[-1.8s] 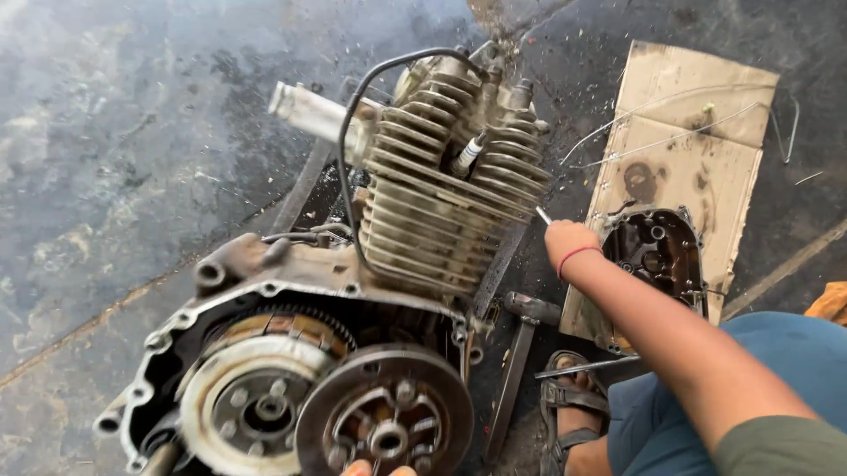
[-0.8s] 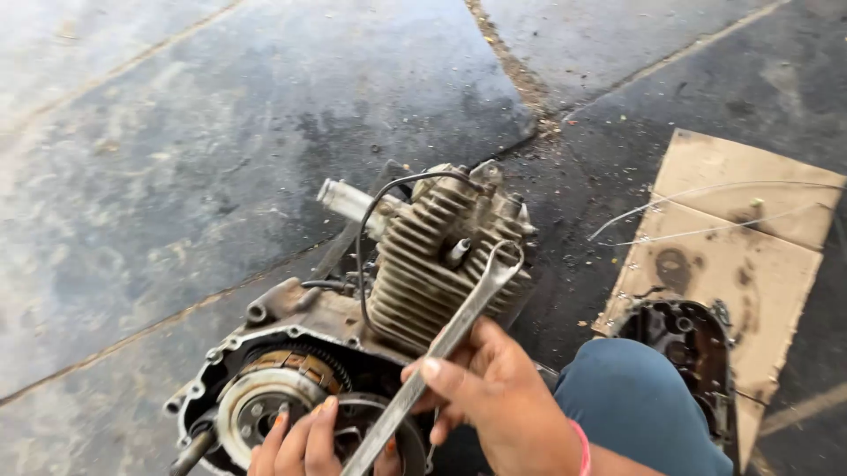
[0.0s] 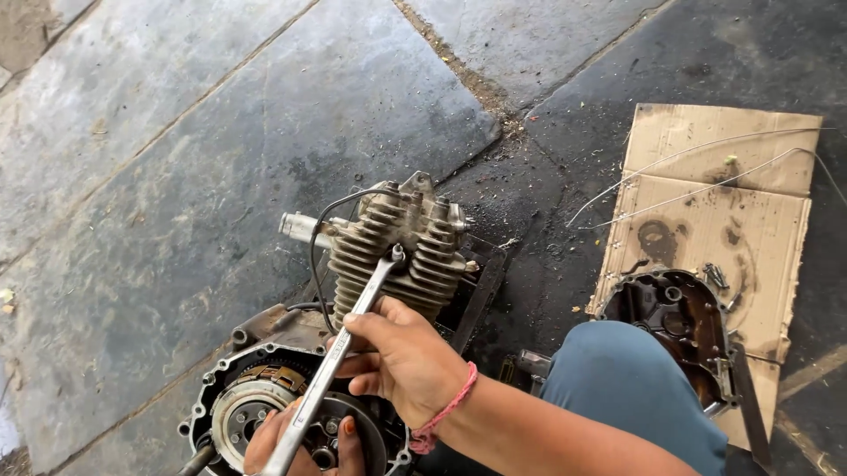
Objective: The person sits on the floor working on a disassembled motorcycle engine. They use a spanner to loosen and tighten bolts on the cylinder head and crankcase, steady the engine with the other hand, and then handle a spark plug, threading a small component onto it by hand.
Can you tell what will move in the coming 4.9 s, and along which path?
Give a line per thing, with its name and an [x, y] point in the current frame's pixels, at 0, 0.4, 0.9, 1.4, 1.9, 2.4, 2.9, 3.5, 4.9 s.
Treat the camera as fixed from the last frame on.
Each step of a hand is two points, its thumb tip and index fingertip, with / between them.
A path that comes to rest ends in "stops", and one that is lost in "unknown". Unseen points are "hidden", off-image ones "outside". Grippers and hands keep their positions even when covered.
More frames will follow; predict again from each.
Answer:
long silver ring spanner: [331, 366] [442, 351] [521, 298] [395, 360] [362, 364] [495, 317] [484, 319] [378, 348] [507, 301]
left hand: [348, 412]/[307, 391] [345, 407]/[298, 395] [346, 403]/[301, 391] [346, 403]/[301, 389] [346, 404]/[299, 393] [338, 398]/[299, 385] [336, 400]/[296, 386] [330, 398]/[287, 383] [329, 397]/[288, 385]
right hand: [351, 315]/[348, 319] [423, 308]/[405, 324] [504, 283]/[502, 299] [388, 351]/[385, 338] [358, 380]/[352, 360] [548, 354]/[523, 344] [454, 289]/[456, 308] [383, 302]/[369, 308] [490, 271]/[476, 285]

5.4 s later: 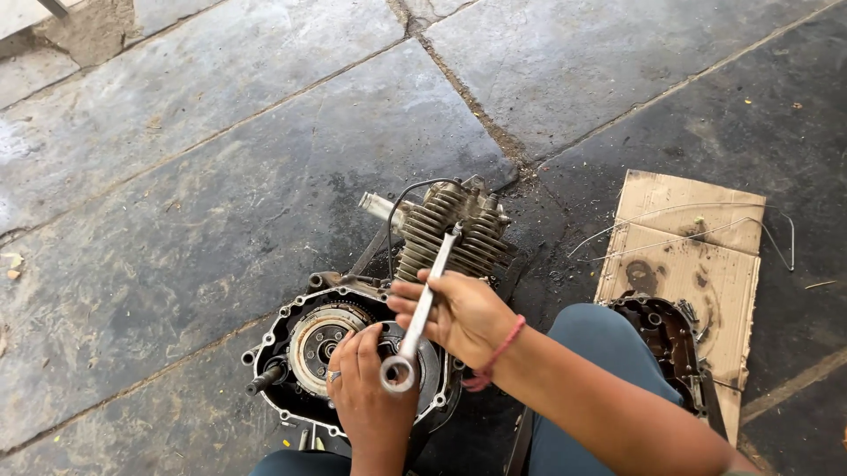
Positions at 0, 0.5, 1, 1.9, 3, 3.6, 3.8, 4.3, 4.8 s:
long silver ring spanner: [423, 305] [608, 226] [489, 306] [507, 307] [537, 276] [522, 287] [564, 244] [559, 252] [520, 279]
left hand: [407, 351]/[374, 328] [406, 343]/[376, 328] [405, 343]/[375, 327] [406, 342]/[375, 325] [389, 346]/[361, 330] [388, 345]/[357, 329] [388, 345]/[358, 329] [388, 345]/[359, 331] [403, 353]/[380, 342]
right hand: [433, 276]/[419, 279] [591, 218]/[589, 242] [490, 284]/[480, 294] [498, 285]/[483, 297] [547, 300]/[555, 295] [526, 323]/[528, 319] [589, 274]/[580, 261] [583, 293]/[575, 263] [524, 322]/[523, 311]

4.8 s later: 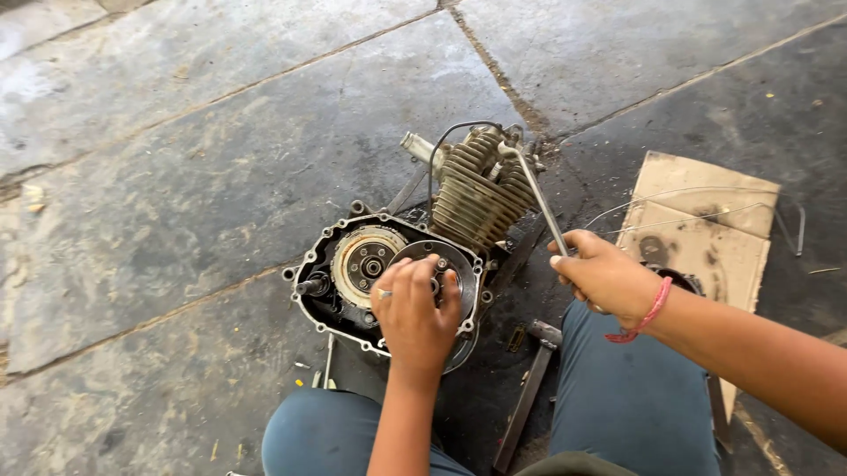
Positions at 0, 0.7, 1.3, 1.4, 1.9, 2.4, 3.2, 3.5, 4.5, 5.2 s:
long silver ring spanner: [552, 225] [459, 216] [568, 236] [599, 216] [648, 284] [580, 305] [606, 225] [555, 271] [554, 208] [501, 195]
left hand: [450, 271]/[431, 257] [428, 267]/[414, 228] [614, 347]/[591, 302] [577, 313]/[559, 287] [485, 180]/[481, 176] [487, 180]/[479, 183] [451, 239]/[425, 216] [461, 251]/[431, 228] [458, 225]/[433, 197] [453, 229]/[432, 203]
right hand: [553, 262]/[550, 256] [419, 241]/[409, 245] [598, 275]/[594, 281] [616, 277]/[610, 274] [642, 326]/[643, 327] [589, 323]/[597, 323] [615, 266]/[623, 234] [581, 316]/[574, 272] [606, 227]/[565, 202] [506, 228]/[513, 204]

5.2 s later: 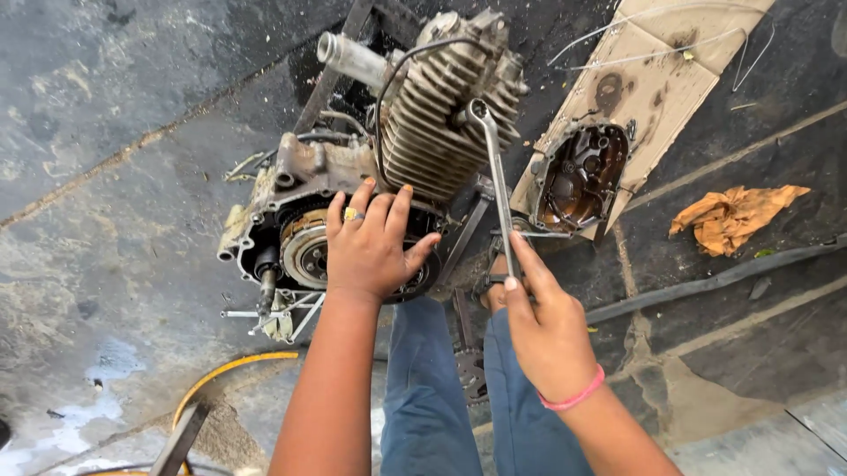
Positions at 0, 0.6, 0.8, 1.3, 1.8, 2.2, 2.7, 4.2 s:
long silver ring spanner: [503, 214] [424, 209] [439, 220] [500, 202] [513, 202] [504, 196] [497, 198] [439, 193]
left hand: [436, 232]/[404, 184] [416, 221]/[402, 179] [428, 223]/[396, 182] [430, 220]/[400, 180] stops
right hand: [510, 286]/[517, 234] [386, 275]/[431, 205] [406, 284]/[455, 224] [515, 306]/[530, 249] [584, 281]/[541, 265] [511, 253]/[507, 257] [495, 264]/[496, 262] [400, 245]/[387, 247]

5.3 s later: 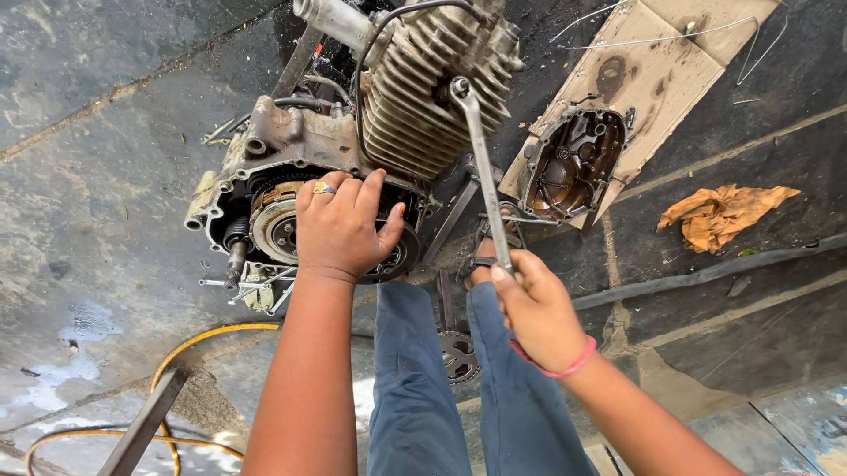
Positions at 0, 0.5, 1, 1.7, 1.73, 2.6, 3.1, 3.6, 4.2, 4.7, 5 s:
long silver ring spanner: [487, 192] [417, 203] [480, 201] [538, 153] [537, 153] [467, 201] [574, 113] [477, 192] [467, 196] [503, 185] [546, 145]
right hand: [493, 272]/[488, 269] [390, 272]/[392, 284] [495, 269]/[484, 289] [568, 186]/[562, 183] [555, 169]/[550, 172] [465, 157]/[451, 168] [541, 103]/[547, 97] [469, 147]/[457, 169] [463, 147]/[452, 171] [486, 146]/[483, 166] [505, 120]/[518, 140]

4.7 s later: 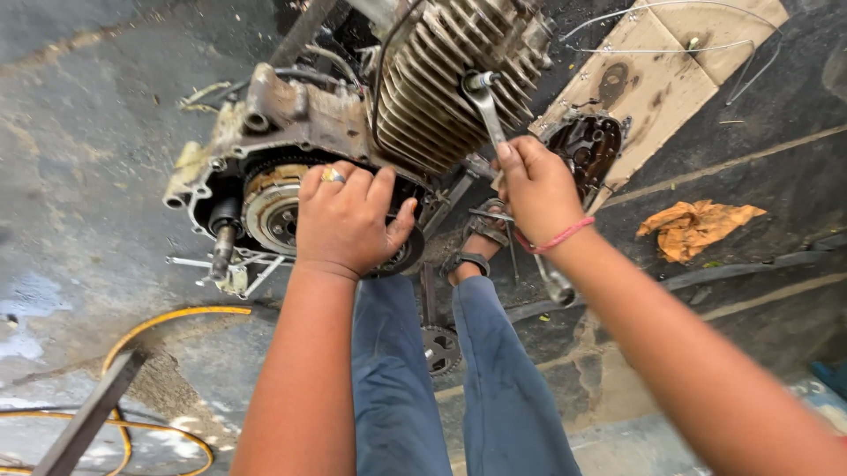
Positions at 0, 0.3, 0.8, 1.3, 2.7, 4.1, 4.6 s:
long silver ring spanner: [517, 185] [567, 148] [556, 157] [577, 126] [469, 192] [502, 180] [482, 188]
right hand: [504, 143]/[498, 165] [529, 118]/[538, 140] [526, 134]/[520, 151] [523, 127]/[556, 115] [470, 195]/[450, 208] [511, 177]/[491, 199] [487, 190]/[469, 211]

